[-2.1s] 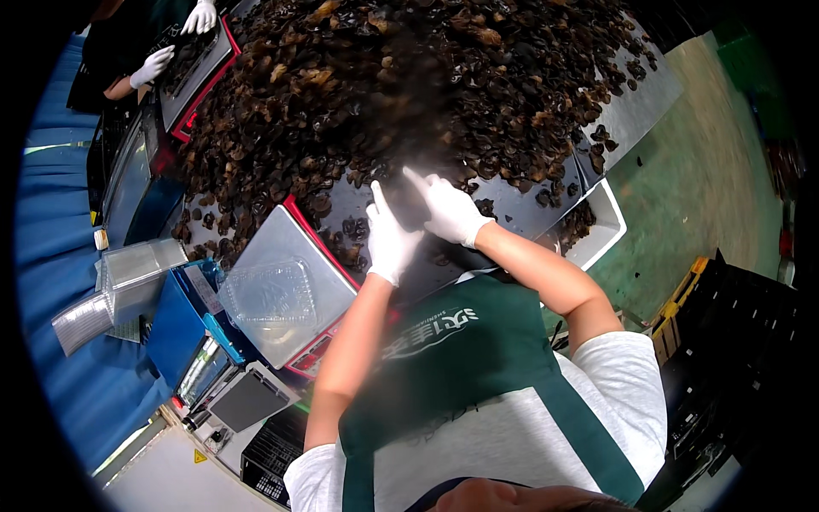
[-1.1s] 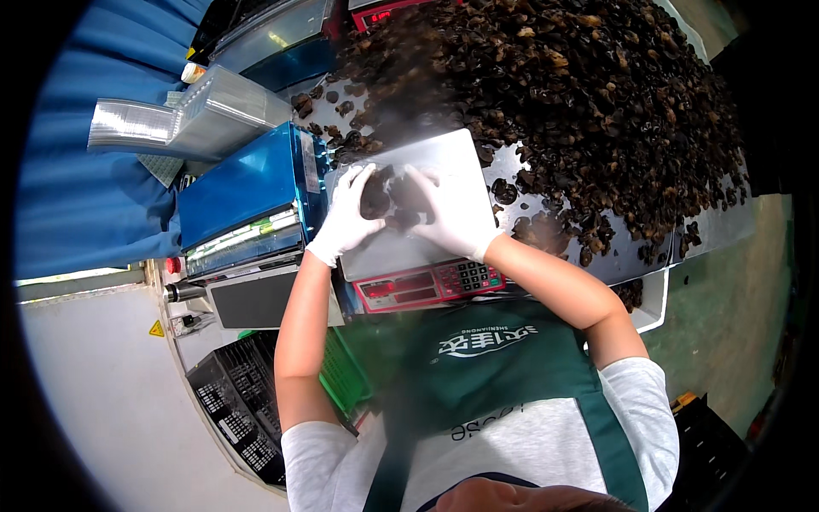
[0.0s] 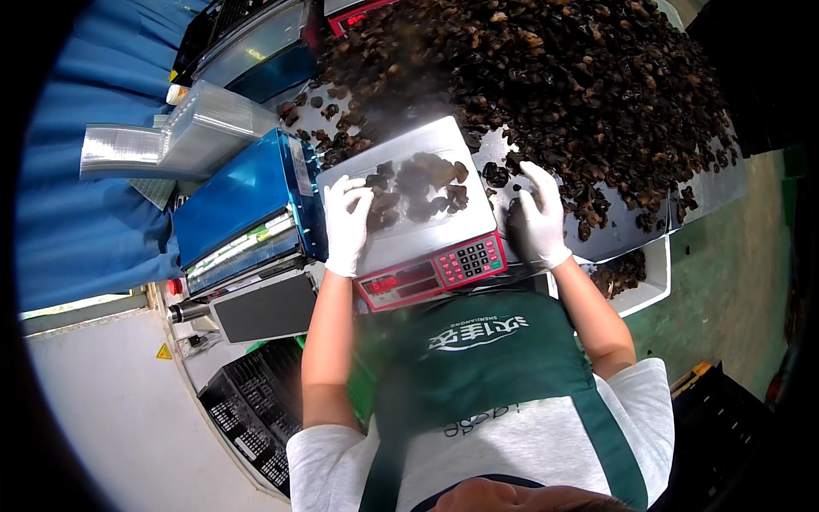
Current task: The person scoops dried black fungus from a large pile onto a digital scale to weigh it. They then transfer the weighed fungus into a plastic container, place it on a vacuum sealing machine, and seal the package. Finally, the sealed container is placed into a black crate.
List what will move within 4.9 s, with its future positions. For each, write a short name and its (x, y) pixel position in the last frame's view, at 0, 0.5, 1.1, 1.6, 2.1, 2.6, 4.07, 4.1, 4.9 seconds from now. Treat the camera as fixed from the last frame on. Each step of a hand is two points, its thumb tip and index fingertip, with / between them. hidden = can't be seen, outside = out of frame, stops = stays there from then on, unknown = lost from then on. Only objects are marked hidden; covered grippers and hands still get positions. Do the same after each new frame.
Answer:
handful of black fungus: hidden hidden hidden hidden hidden (529, 206) (540, 208) (535, 205) (392, 193)
left hand: (370, 197)/(371, 195) (483, 213)/(486, 197) (519, 230)/(527, 211) (498, 180)/(498, 158) (489, 184)/(492, 152) (511, 192)/(509, 185) (531, 223)/(532, 187) (529, 220)/(530, 183) (402, 223)/(381, 166)
right hand: (524, 194)/(524, 167) (630, 200)/(633, 179) (540, 241)/(540, 208) (526, 168)/(520, 155) (599, 190)/(602, 162) (545, 189)/(540, 184) (547, 223)/(537, 183) (546, 219)/(535, 178) (407, 216)/(393, 175)

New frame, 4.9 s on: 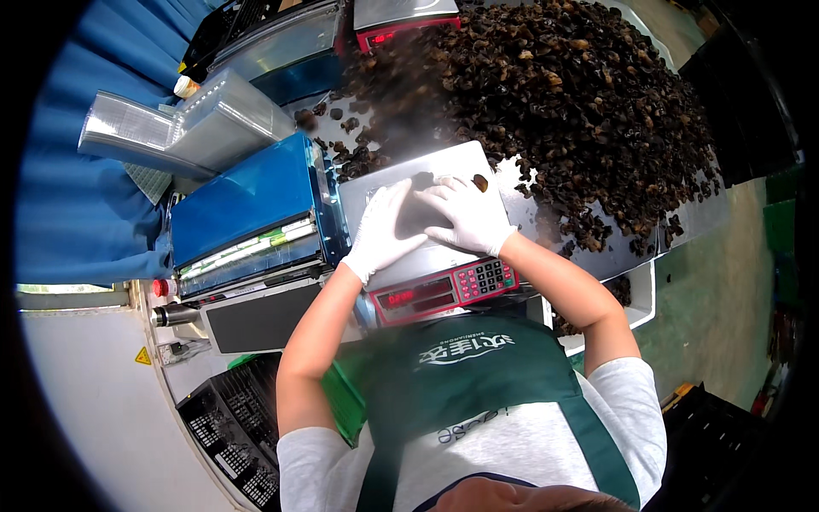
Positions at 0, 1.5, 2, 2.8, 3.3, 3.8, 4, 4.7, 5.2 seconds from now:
left hand: (422, 239)/(407, 181) (226, 313)/(215, 302) (220, 315)/(213, 304) (229, 339)/(219, 327) (237, 337)/(226, 325) (240, 360)/(226, 351) (234, 354)/(221, 348) (208, 268)/(197, 282) (209, 262)/(197, 280)
right hand: (430, 232)/(421, 191) (415, 200)/(419, 189) (538, 148)/(539, 141) (490, 175)/(487, 167) (463, 158)/(459, 162) (526, 145)/(526, 130) (471, 163)/(460, 141) (417, 179)/(414, 153) (399, 191)/(394, 166)

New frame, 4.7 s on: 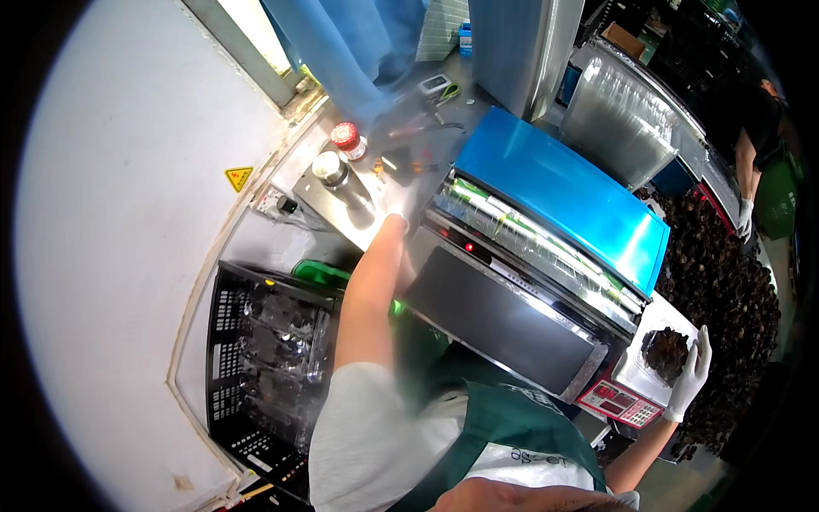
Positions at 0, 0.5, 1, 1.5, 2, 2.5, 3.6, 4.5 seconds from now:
left hand: (418, 178)/(382, 172) (419, 172)/(382, 170) (403, 191)/(390, 177) (404, 195)/(397, 176) (407, 197)/(391, 175) (406, 196)/(392, 175) (614, 361)/(641, 329) (642, 369)/(675, 334)
right hand: (698, 346)/(704, 329) (691, 345)/(698, 328) (680, 343)/(686, 325) (679, 344)/(683, 328) (678, 343)/(683, 327) (674, 349)/(679, 333) (682, 395)/(689, 387) (672, 358)/(677, 342)

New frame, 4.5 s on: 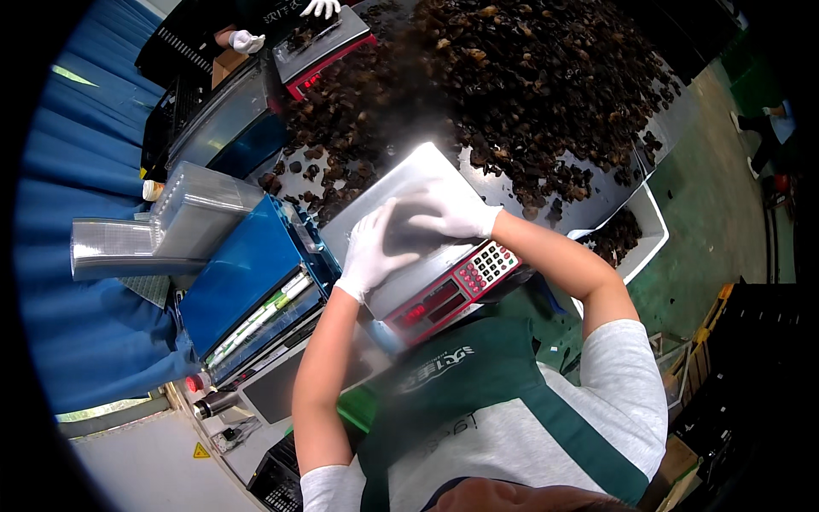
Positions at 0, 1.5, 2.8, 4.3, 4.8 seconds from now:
clear plastic tray: (416, 223) (239, 285) (234, 295) (239, 297) (317, 381)
sheet of clear cling film: hidden hidden (250, 330) (239, 302) (310, 383)
left hand: (416, 257)/(394, 200) (220, 317)/(213, 303) (215, 366)/(227, 356) (192, 309)/(214, 298) (281, 413)/(293, 397)
right hand: (415, 216)/(403, 200) (256, 269)/(262, 254) (309, 289)/(290, 302) (251, 254)/(272, 253) (364, 368)/(357, 357)

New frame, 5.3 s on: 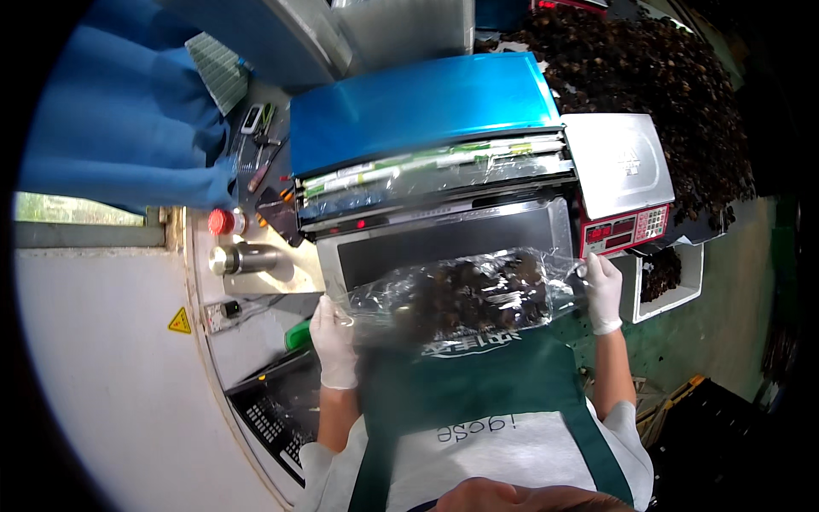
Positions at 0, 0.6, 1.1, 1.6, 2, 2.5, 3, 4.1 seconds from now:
clear plastic tray: (467, 296) (514, 336) (449, 309) (314, 411) (386, 460) hidden hidden hidden
sheet of clear cling film: (461, 296) (513, 336) (452, 306) (312, 415) (385, 461) hidden hidden hidden
left hand: (325, 298)/(340, 315) (490, 347)/(496, 335) (417, 324)/(440, 295) (302, 446)/(301, 419) (384, 487)/(398, 480) (251, 388)/(233, 387) (300, 196)/(260, 216) (367, 11)/(365, 12)
right hand: (590, 255)/(583, 272) (517, 294)/(507, 302) (508, 215)/(485, 215) (360, 355)/(341, 341) (367, 310)/(351, 312) (390, 312)/(372, 304) (455, 289)/(439, 273) (519, 284)/(511, 264)

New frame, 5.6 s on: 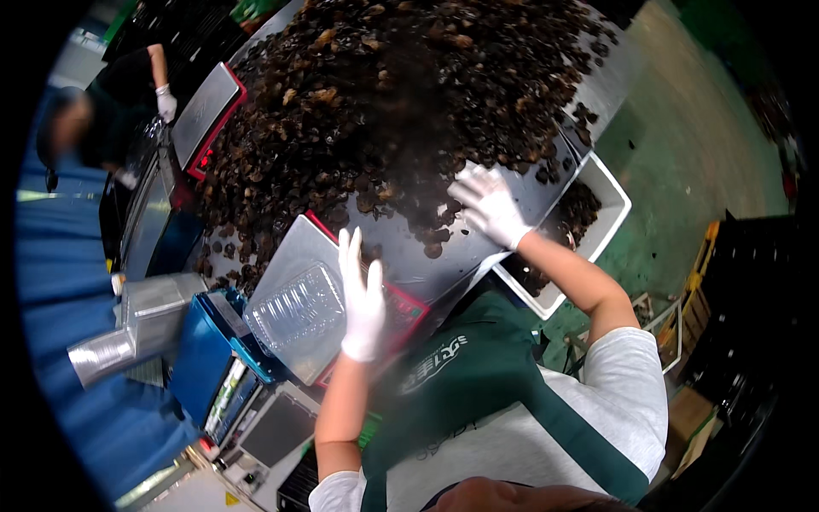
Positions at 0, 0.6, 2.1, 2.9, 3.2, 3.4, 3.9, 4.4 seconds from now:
left hand: (371, 263)/(355, 233) (409, 234)/(404, 229) (442, 260)/(380, 254) (432, 250)/(379, 248) (431, 258)/(384, 250) (430, 260)/(381, 253) (438, 264)/(379, 257) (428, 237)/(398, 210)
right hand: (467, 213)/(456, 187) (458, 217)/(442, 206) (453, 154)/(447, 130) (416, 258)/(395, 242) (449, 226)/(429, 215) (427, 190)/(407, 181) (482, 192)/(476, 188) (440, 230)/(416, 206)

